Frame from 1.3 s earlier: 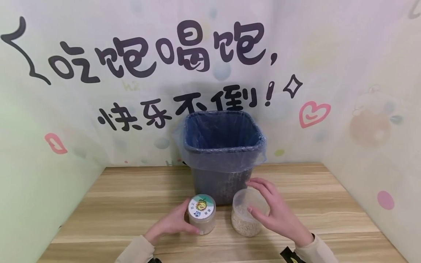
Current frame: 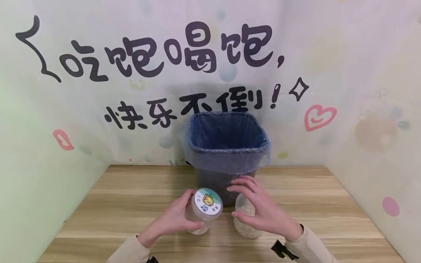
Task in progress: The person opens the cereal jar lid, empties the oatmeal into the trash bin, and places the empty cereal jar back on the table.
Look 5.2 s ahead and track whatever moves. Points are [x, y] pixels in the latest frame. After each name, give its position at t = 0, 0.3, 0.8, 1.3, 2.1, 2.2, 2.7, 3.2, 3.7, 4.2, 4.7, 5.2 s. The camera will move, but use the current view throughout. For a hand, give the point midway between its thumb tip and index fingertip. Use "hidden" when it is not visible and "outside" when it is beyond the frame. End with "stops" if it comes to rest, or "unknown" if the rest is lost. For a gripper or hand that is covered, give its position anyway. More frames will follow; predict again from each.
small clear plastic cereal jar: [201, 217] [205, 213] [206, 210] [208, 213] [205, 218] [204, 220] [200, 220] [204, 217] [207, 218] stops
round jar lid with cartoon label: [208, 202] [214, 202] [220, 204] [222, 209] [219, 213] [219, 215] [214, 213] [217, 209] [220, 211] stops
left hand: [202, 210] [207, 208] [210, 208] [212, 212] [212, 219] [212, 220] [207, 219] [208, 215] [212, 217] stops
right hand: [229, 201] [221, 204] [214, 205] [214, 206] [210, 213] [210, 215] [207, 212] [210, 207] [216, 214] [215, 211] [215, 208] [218, 215]

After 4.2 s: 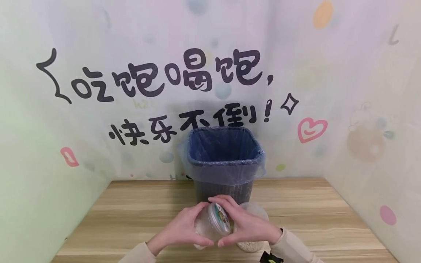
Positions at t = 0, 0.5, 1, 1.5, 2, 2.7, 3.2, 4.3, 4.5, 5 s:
small clear plastic cereal jar: [207, 225] [206, 226] [207, 228] [204, 233] [188, 223] [165, 215] [168, 219] [169, 214] stops
round jar lid with cartoon label: [221, 218] [219, 219] [220, 220] [218, 223] [218, 220] [209, 238] [206, 238] [208, 235] stops
left hand: [212, 222] [212, 224] [212, 224] [206, 228] [191, 219] [165, 212] [168, 215] [169, 210] stops
right hand: [213, 219] [213, 217] [215, 223] [215, 228] [213, 226] [204, 242] [201, 240] [239, 205] [253, 195] [263, 146]

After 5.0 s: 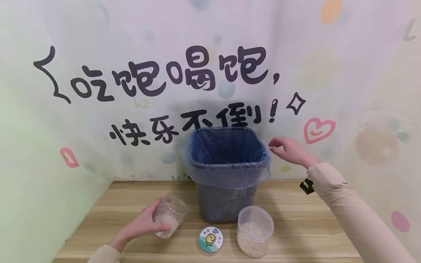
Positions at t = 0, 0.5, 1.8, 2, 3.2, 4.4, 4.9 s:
small clear plastic cereal jar: [169, 216] [170, 217] [165, 183] [166, 174] [182, 134] [186, 132] [186, 131]
left hand: [169, 213] [170, 215] [166, 179] [166, 171] [182, 133] [186, 132] [186, 132]
right hand: [268, 148] [257, 142] [259, 147] stops

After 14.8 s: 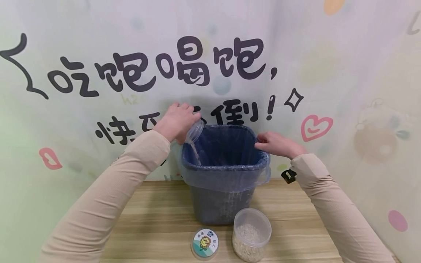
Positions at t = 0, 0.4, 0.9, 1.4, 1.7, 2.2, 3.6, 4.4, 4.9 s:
small clear plastic cereal jar: [191, 128] [191, 128] [192, 128] [193, 129] [193, 129] [195, 130] [198, 122] [202, 131] [204, 136]
left hand: [188, 129] [189, 129] [190, 130] [190, 130] [190, 130] [195, 130] [197, 119] unknown

